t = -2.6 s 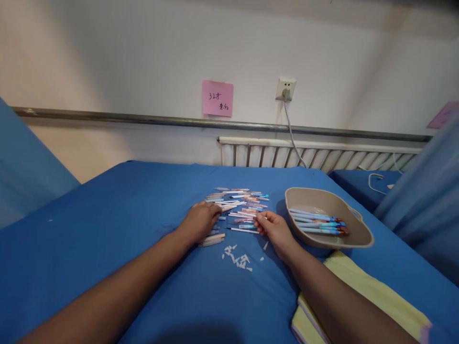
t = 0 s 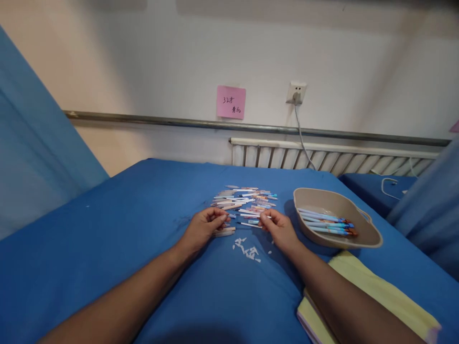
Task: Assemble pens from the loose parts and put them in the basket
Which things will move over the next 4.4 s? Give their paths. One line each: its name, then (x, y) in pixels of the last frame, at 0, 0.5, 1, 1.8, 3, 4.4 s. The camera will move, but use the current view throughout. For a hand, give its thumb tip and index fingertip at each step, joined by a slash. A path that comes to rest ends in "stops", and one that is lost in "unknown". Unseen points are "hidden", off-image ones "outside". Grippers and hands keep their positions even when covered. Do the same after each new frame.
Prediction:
white pen refill: (254, 216) (253, 218) (253, 220) (244, 242) (256, 225) (250, 234)
left hand: (231, 217)/(228, 217) (232, 219)/(231, 220) (234, 223)/(234, 223) (240, 237)/(239, 243) (225, 236)/(227, 236) (230, 233)/(231, 231)
right hand: (261, 214)/(261, 222) (260, 218)/(260, 224) (258, 220)/(259, 225) (243, 242)/(240, 246) (253, 224)/(256, 230) (248, 236)/(248, 239)

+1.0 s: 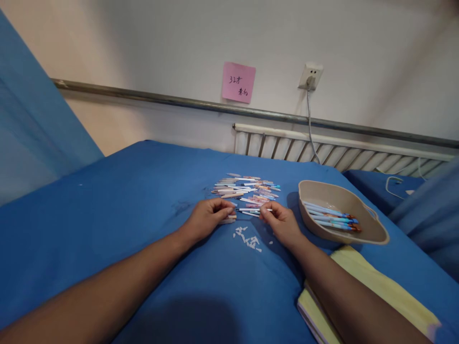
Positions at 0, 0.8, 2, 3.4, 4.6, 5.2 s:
white pen refill: (254, 209) (244, 230) (257, 214) (251, 223) (254, 242) (245, 214)
pale pink pen barrel: (228, 222) (228, 222) (228, 222) (224, 222) (233, 237) (232, 225)
left hand: (235, 211)/(234, 211) (241, 225)/(240, 232) (225, 224)/(226, 224) (231, 220)/(231, 219) (247, 243)/(245, 242) (240, 224)/(240, 225)
right hand: (260, 210)/(260, 215) (243, 231)/(240, 234) (255, 213)/(257, 219) (248, 225)/(248, 228) (273, 206)/(249, 216) (283, 194)/(272, 201)

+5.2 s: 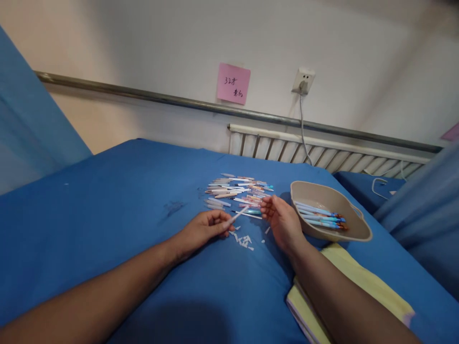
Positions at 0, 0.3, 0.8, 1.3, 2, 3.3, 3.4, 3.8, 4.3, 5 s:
white pen refill: (239, 214) (229, 202) (224, 200) (225, 201) (226, 203) (226, 201) (226, 201) (228, 203) (232, 203) (237, 210)
pale pink pen barrel: (226, 226) (220, 215) (217, 215) (218, 213) (218, 216) (218, 215) (219, 214) (220, 214) (222, 215) (225, 219)
left hand: (234, 224)/(234, 225) (227, 212)/(227, 213) (223, 207)/(225, 209) (225, 209)/(225, 212) (224, 210)/(224, 212) (225, 211)/(225, 212) (225, 211)/(225, 212) (225, 212)/(226, 214) (227, 214)/(227, 215) (231, 221)/(231, 219)
right hand: (275, 195)/(265, 201) (270, 196)/(267, 202) (268, 200)/(267, 202) (269, 203)/(270, 202) (270, 211)/(271, 207) (256, 221)/(252, 217) (256, 221)/(253, 218) (255, 212)/(253, 211) (263, 204)/(260, 204) (266, 202)/(264, 206)

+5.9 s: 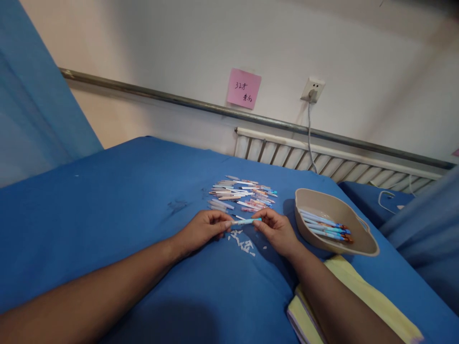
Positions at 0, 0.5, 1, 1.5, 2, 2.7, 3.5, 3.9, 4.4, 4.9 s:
white pen refill: (235, 223) hidden hidden hidden (239, 219) (231, 209) (236, 221) (240, 219) (234, 205) (235, 209)
pale pink pen barrel: (227, 225) (228, 227) (230, 228) (230, 227) (226, 225) (222, 229) (221, 237) (226, 230) (221, 222) (224, 221)
light blue pen top: (249, 221) (247, 222) (250, 225) (249, 221) (259, 214) (252, 223) hidden hidden (260, 235) (260, 235)
left hand: (233, 225)/(234, 226) (235, 229)/(235, 228) (236, 231)/(240, 229) (235, 228)/(238, 229) (233, 224)/(236, 224) (229, 219)/(231, 218) (233, 229)/(237, 228) (234, 228)/(237, 226) (229, 215)/(231, 213) (231, 217)/(232, 215)
right hand: (254, 223)/(254, 221) (254, 224)/(253, 222) (251, 227)/(250, 226) (254, 221)/(254, 221) (270, 207)/(265, 212) (259, 215)/(256, 218) (248, 229)/(241, 214) (253, 221)/(249, 209) (261, 216)/(254, 210) (259, 218)/(254, 212)

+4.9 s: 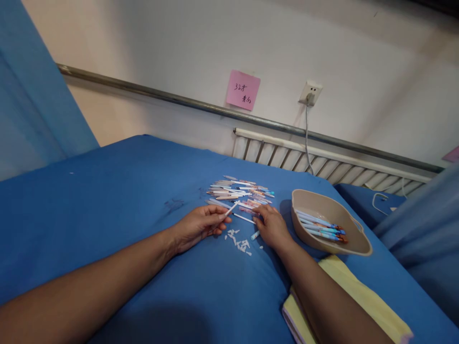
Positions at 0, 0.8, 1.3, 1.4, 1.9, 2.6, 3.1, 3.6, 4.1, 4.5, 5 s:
white pen refill: (232, 208) (231, 206) (234, 213) (232, 218) hidden hidden hidden hidden hidden hidden hidden
pale pink pen barrel: (221, 221) (219, 215) (221, 220) (221, 222) (223, 226) (221, 228) (225, 222) (224, 221) (226, 219) (226, 220) (231, 223)
pink pen top: (250, 211) (251, 208) (252, 210) (250, 213) (243, 223) (243, 229) (247, 224) (246, 222) (247, 220) (246, 221) (252, 222)
left hand: (227, 216)/(229, 215) (227, 215)/(227, 213) (229, 221)/(229, 219) (230, 224)/(230, 222) (231, 228)/(230, 226) (230, 232)/(230, 226) (229, 226)/(226, 220) (230, 224)/(228, 216) (230, 223)/(230, 222) stops
right hand: (255, 218)/(251, 212) (259, 209)/(256, 208) (262, 209)/(258, 210) (261, 210)/(258, 211) (250, 223)/(247, 223) (242, 230)/(238, 230) (245, 227)/(241, 226) (248, 224)/(243, 222) stops

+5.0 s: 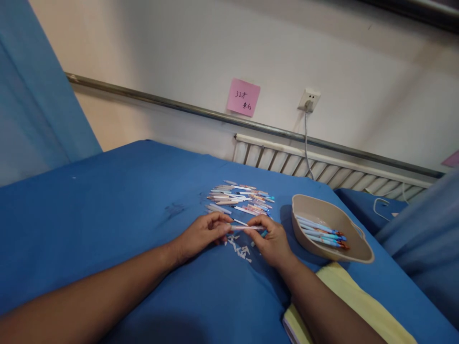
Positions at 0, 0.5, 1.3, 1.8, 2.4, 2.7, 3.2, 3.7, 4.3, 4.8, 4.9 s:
pale pink pen barrel: (232, 228) (227, 230) (271, 201) (303, 210) hidden hidden hidden hidden hidden hidden hidden
peach pen barrel: hidden hidden (219, 220) (219, 220) (219, 220) (219, 220) (219, 220) (219, 220) (219, 220) (222, 233) (222, 233)
pink pen top: (253, 227) (252, 232) (288, 207) (316, 214) hidden hidden hidden hidden hidden hidden hidden
white pen refill: (241, 222) (241, 222) (241, 222) (241, 222) (241, 222) (241, 222) (241, 222) (242, 223) (249, 220) (250, 210) (251, 209)
left hand: (232, 228)/(232, 228) (232, 235)/(230, 228) (233, 226)/(236, 220) (233, 231)/(234, 226) (225, 220)/(225, 217) (200, 197)/(200, 197) (213, 212)/(215, 210) (213, 212)/(215, 211) (217, 218)/(220, 218) (225, 233)/(221, 234) (225, 233)/(221, 234)
right hand: (248, 229)/(247, 228) (245, 233)/(247, 232) (286, 210)/(280, 205) (314, 215)/(313, 217) (257, 211)/(251, 210) (255, 224)/(249, 221) (253, 230)/(249, 222) (254, 230)/(250, 225) (259, 229)/(255, 227) (256, 219)/(256, 223) (257, 218)/(256, 222)

